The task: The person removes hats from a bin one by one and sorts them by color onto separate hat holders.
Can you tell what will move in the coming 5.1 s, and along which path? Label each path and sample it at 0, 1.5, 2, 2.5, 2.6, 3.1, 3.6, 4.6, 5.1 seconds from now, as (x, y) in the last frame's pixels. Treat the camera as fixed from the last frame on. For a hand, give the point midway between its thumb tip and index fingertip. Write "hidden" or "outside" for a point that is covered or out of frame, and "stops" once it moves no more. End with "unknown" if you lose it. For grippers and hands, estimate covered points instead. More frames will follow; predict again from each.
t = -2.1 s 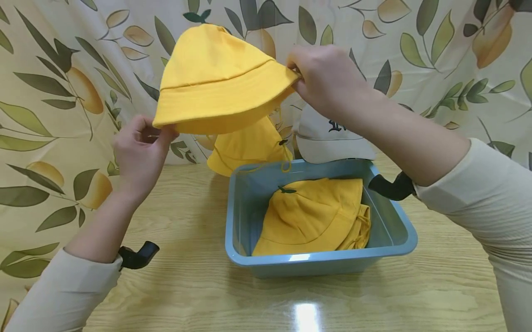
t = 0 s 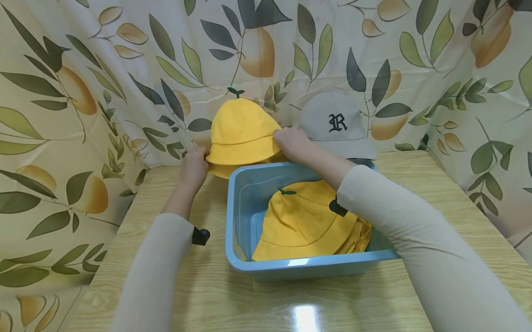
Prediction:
left hand: (215, 157) (232, 167) (248, 190) (261, 218) (263, 222) unknown
right hand: (291, 140) (284, 151) (282, 158) (277, 173) (275, 177) (274, 202) (281, 209) (302, 201) (309, 182)

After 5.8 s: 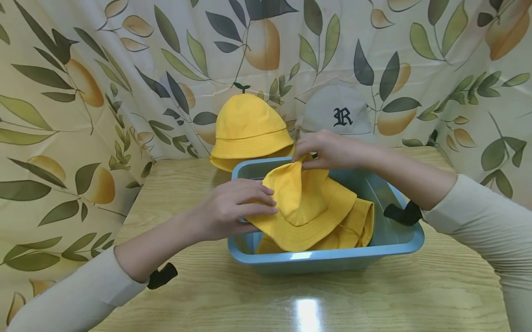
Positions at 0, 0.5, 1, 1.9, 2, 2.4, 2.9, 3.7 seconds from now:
yellow bucket hat: (301, 205) (288, 221) (284, 207) (282, 187) (283, 184) (283, 167) (277, 128) (194, 61)
left hand: (282, 219) (281, 198) (269, 163) (248, 165) (248, 172) (248, 195) (225, 165) (132, 98)
right hand: (307, 167) (290, 170) (288, 173) (318, 138) (320, 134) (330, 115) (341, 91) (308, 45)

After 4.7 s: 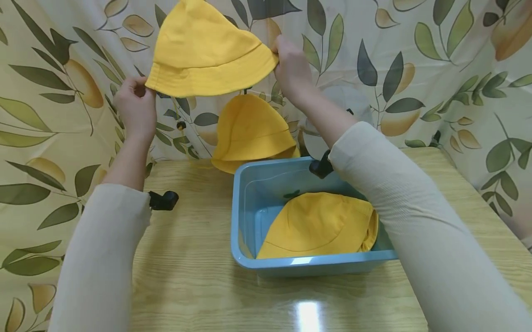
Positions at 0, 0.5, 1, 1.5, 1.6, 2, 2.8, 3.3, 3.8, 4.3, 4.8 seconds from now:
yellow bucket hat: hidden (240, 76) (246, 110) (247, 125) stops

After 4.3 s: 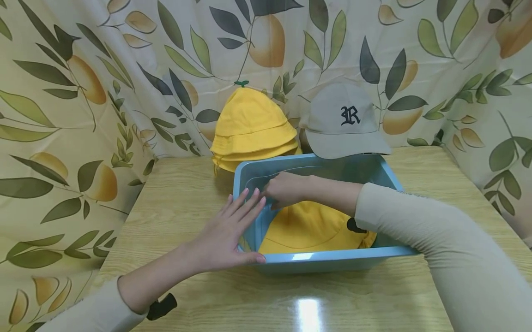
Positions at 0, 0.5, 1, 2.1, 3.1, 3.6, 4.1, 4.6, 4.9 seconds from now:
yellow bucket hat: (314, 228) (312, 230) (313, 231) (310, 217) (275, 183) (273, 179) (275, 183) (271, 185) (273, 188)
right hand: (276, 206) (294, 214) (302, 215) (324, 186) (312, 149) (278, 116) (296, 133) (331, 161) (345, 157)

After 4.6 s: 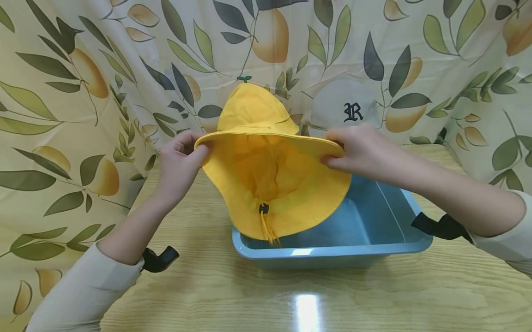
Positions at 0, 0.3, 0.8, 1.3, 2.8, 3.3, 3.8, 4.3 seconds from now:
yellow bucket hat: (274, 182) (276, 185) (280, 140) (253, 87) (240, 72) (249, 104) (250, 112) (251, 112)
left hand: (220, 144) (214, 150) (212, 159) (189, 128) (204, 108) (217, 132) (221, 142) (226, 138)
right hand: (334, 158) (349, 155) (353, 116) (331, 82) (306, 85) (307, 117) (303, 124) (305, 125)

